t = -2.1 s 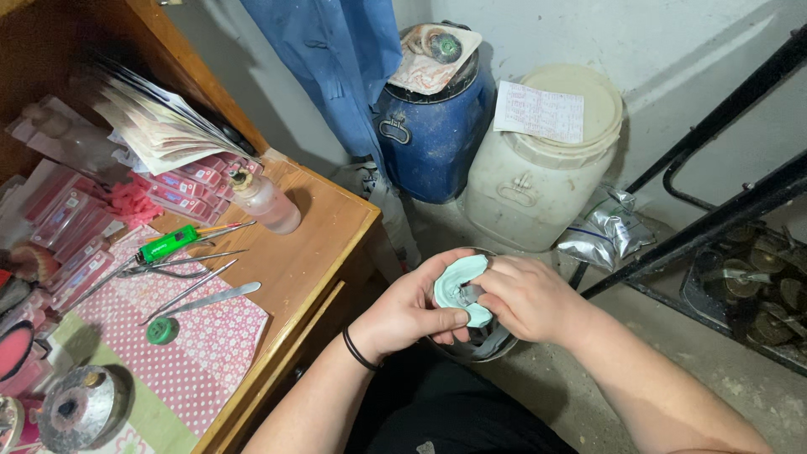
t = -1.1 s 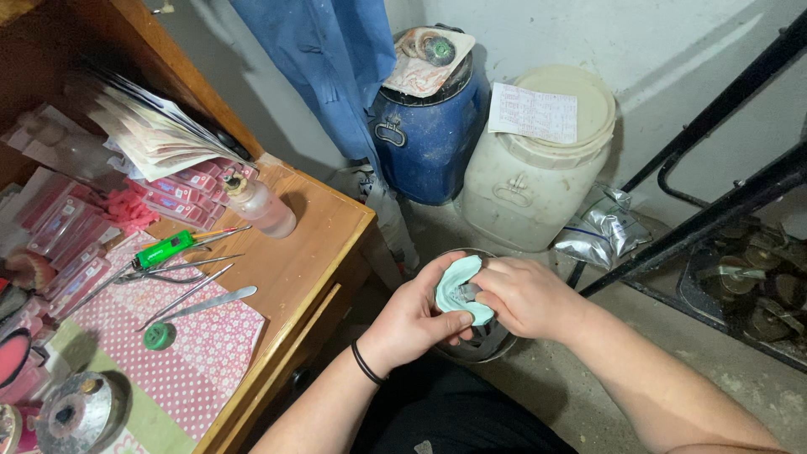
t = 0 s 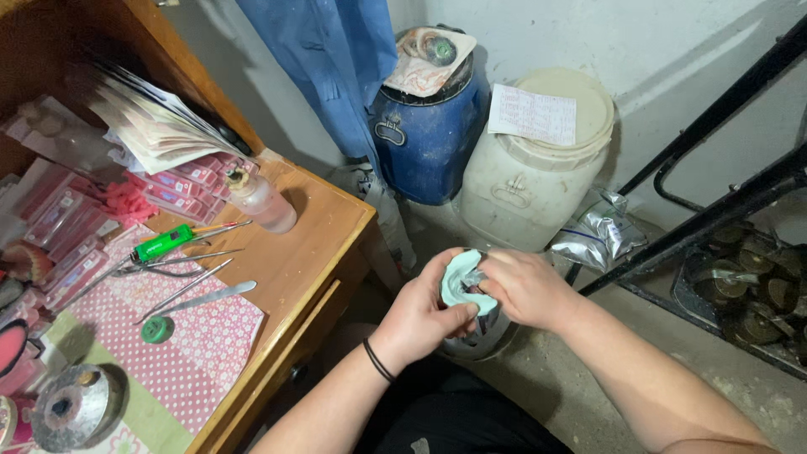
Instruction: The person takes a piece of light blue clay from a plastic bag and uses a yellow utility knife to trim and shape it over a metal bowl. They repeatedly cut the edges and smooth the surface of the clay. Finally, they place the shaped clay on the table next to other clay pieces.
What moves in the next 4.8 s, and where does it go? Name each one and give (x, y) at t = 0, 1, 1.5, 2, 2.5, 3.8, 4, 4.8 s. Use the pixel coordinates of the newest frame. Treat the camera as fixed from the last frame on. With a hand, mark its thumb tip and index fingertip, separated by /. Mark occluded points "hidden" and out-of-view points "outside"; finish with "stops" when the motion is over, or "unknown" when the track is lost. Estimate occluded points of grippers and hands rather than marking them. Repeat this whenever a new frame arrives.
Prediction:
horseshoe-shaped light blue clay piece: (458, 284) (486, 257) (480, 253) (197, 424) outside outside stops
yellow utility knife: (478, 277) (520, 268) (526, 244) (239, 342) (171, 379) (219, 310) stops
left hand: (477, 309)/(464, 257) (467, 308)/(444, 250) (447, 302)/(415, 244) (153, 442)/(140, 415) outside outside outside outside
right hand: (476, 280)/(488, 289) (511, 267)/(494, 245) (497, 257)/(502, 237) (197, 391)/(204, 369) (150, 416)/(166, 379) outside outside outside

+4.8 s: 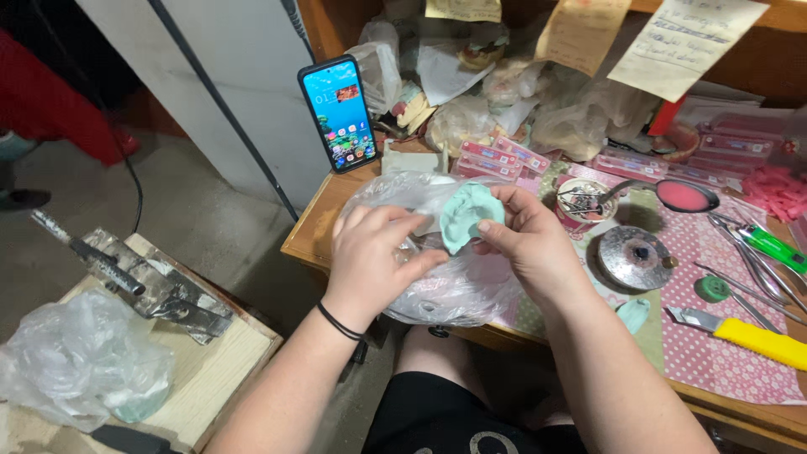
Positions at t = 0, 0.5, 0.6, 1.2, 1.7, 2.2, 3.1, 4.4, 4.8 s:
rounded light blue clay piece: (469, 216) (574, 269) (619, 296) (764, 383) outside outside outside outside outside
left hand: (449, 257)/(424, 221) (584, 283)/(572, 252) (626, 300)/(612, 271) (778, 403)/(766, 334) outside outside outside outside outside
right hand: (478, 225)/(481, 196) (594, 292)/(600, 241) (715, 312)/(715, 265) outside outside outside outside outside outside

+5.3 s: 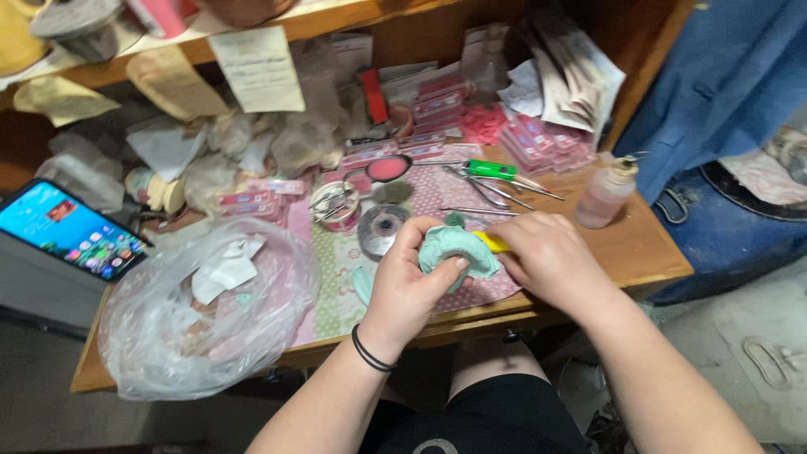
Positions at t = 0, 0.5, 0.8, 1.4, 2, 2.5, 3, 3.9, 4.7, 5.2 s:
rounded light blue clay piece: (458, 253) (554, 282) (699, 356) (771, 402) (767, 408) (755, 416) (758, 423) (724, 404) (716, 396) (694, 387)
yellow utility knife: (493, 241) (677, 314) (780, 397) outside outside (802, 429) (777, 407) (738, 374) (726, 371) (719, 369)
left hand: (457, 258)/(442, 229) (549, 293)/(547, 262) (703, 367)/(709, 342) (795, 412)/(785, 404) (781, 401)/(785, 403) (779, 397)/(775, 415) (785, 400)/(775, 422) (741, 379)/(739, 402) (726, 367)/(728, 388) (694, 355)/(698, 375)
right hand: (504, 258)/(491, 233) (657, 312)/(647, 278) (728, 372)/(739, 360) outside/(800, 432) outside outside/(769, 400) outside/(753, 419) outside/(735, 397) (694, 434)/(733, 400) (692, 407)/(714, 392)

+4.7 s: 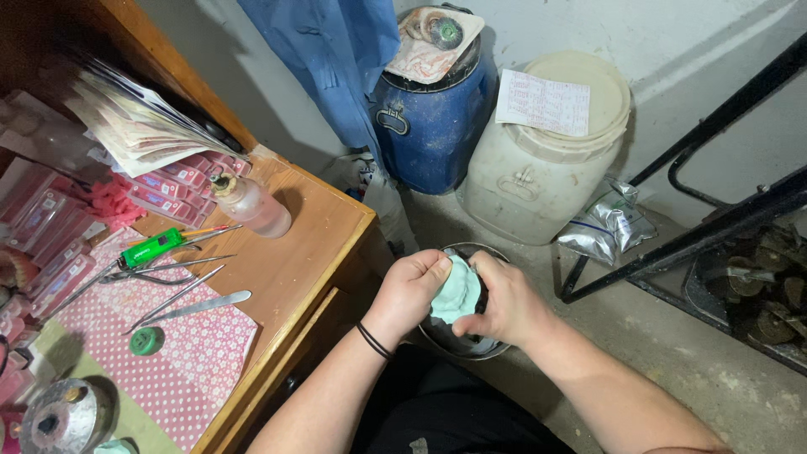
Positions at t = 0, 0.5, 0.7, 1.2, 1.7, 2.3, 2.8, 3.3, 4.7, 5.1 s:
rounded light blue clay piece: (455, 289) (448, 286) (445, 286) (442, 273) (452, 296) (437, 288) (439, 302) (439, 298) (446, 294) (448, 300)
yellow utility knife: (457, 257) (454, 257) (453, 258) hidden hidden (454, 267) (455, 269) (455, 268) (458, 263) (466, 274)
left hand: (447, 262)/(458, 276) (432, 263)/(445, 275) (429, 264)/(442, 273) (442, 269)/(439, 239) (456, 289)/(455, 267) (440, 279)/(430, 261) (446, 290)/(444, 268) (447, 287)/(440, 266) (446, 284)/(450, 266) (449, 290)/(458, 266)
right hand: (450, 342)/(470, 278) (446, 313)/(463, 277) (447, 311)/(459, 277) (461, 286)/(467, 289) (449, 325)/(464, 283) (447, 303)/(465, 298) (457, 317)/(459, 285) (465, 286)/(459, 297) (457, 308)/(475, 296) (449, 364)/(469, 288)

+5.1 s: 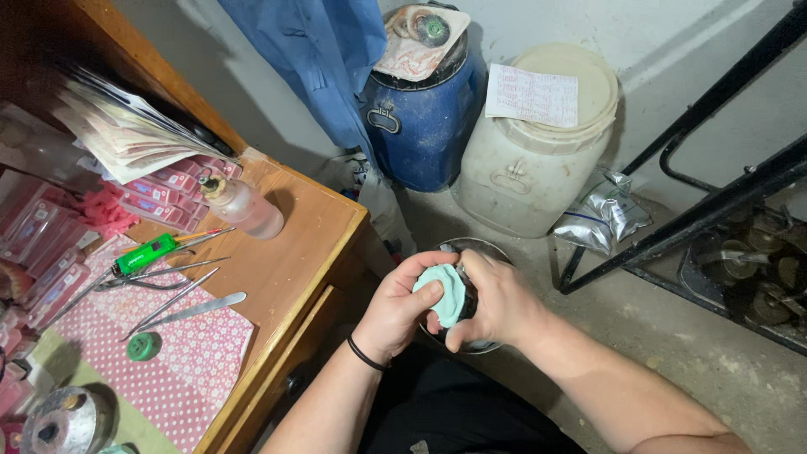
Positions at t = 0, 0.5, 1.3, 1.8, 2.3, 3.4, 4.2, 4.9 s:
rounded light blue clay piece: (441, 293) (432, 276) (432, 287) (437, 280) (435, 278) (437, 294) (441, 286) (440, 279)
yellow utility knife: (459, 266) (448, 254) (448, 261) (453, 261) (454, 262) (452, 265) (449, 258) (481, 256)
left hand: (442, 282)/(450, 258) (431, 269)/(433, 244) (436, 282)/(423, 255) (443, 282)/(436, 259) (442, 275)/(432, 257) (448, 289)/(433, 267) (444, 277)/(440, 267) (440, 272)/(439, 257)
right hand: (445, 355)/(463, 280) (437, 307)/(452, 268) (446, 316)/(452, 270) (451, 294)/(457, 289) (453, 280)/(463, 294) (457, 288)/(461, 282) (459, 273)/(465, 285) (484, 258)/(469, 259)

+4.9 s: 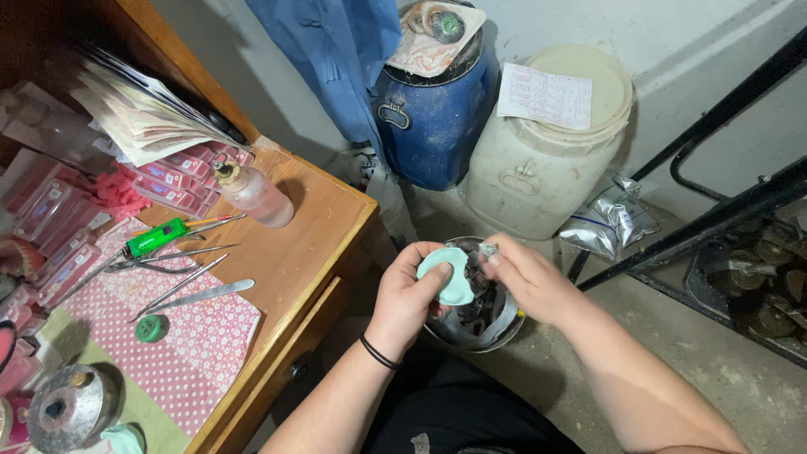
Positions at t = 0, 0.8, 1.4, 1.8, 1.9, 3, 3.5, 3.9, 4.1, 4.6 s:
rounded light blue clay piece: (448, 274) (451, 282) (451, 282) (442, 277) (439, 276) (440, 267) (432, 266) (427, 257) (451, 263) (446, 264)
yellow utility knife: (489, 253) (474, 253) (482, 272) (455, 254) (454, 254) (461, 263) (454, 262) (462, 265) (520, 281) (511, 277)
left hand: (448, 267)/(448, 253) (450, 273)/(452, 255) (448, 265)/(457, 248) (437, 260)/(446, 250) (435, 259)/(444, 248) (437, 260)/(436, 237) (427, 260)/(426, 239) (425, 252)/(418, 230) (437, 270)/(447, 255) (457, 275)/(441, 245)
right hand: (493, 255)/(477, 256) (465, 265)/(470, 279) (465, 334)/(475, 258) (446, 305)/(460, 280) (445, 303)/(457, 284) (452, 295)/(465, 289) (450, 282)/(462, 296) (464, 269)/(474, 274) (496, 287)/(491, 273) (490, 267)/(478, 253)

